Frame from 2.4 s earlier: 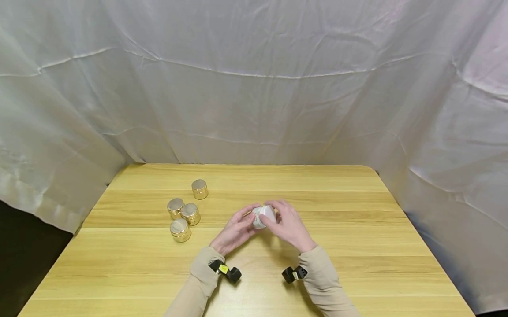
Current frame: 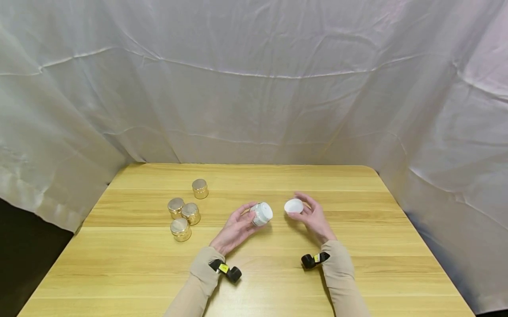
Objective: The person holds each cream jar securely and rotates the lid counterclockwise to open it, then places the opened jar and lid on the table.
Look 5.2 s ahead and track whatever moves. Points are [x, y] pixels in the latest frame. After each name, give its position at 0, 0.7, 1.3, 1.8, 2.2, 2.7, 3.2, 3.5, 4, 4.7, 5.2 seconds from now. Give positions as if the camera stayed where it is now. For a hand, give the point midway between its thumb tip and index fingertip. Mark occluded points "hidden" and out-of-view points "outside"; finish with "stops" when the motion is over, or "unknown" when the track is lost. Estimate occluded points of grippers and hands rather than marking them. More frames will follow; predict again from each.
white cream jar body: [261, 214] [260, 214] [262, 214] [278, 205] [285, 199] [290, 197] stops
white jar lid: [294, 207] [307, 202] stops
left hand: [258, 209] [260, 213] [267, 215] [285, 205] [292, 200] [296, 198] [297, 199] [292, 201] [276, 200] [218, 196] [205, 191]
right hand: [294, 205] [310, 200] [312, 198] [316, 199] stops

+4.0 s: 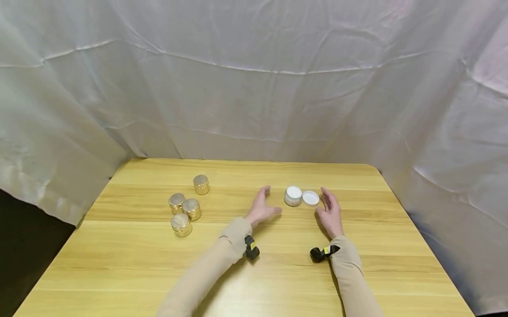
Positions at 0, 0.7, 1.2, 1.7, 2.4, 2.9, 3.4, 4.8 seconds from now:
gold cream jar: [201, 184] [201, 184] [201, 184] [201, 184] [202, 183] [210, 183] [221, 189] [255, 209]
left hand: [277, 198] [219, 192] [207, 187] [201, 183] [201, 182] [212, 181] [230, 188] [257, 208]

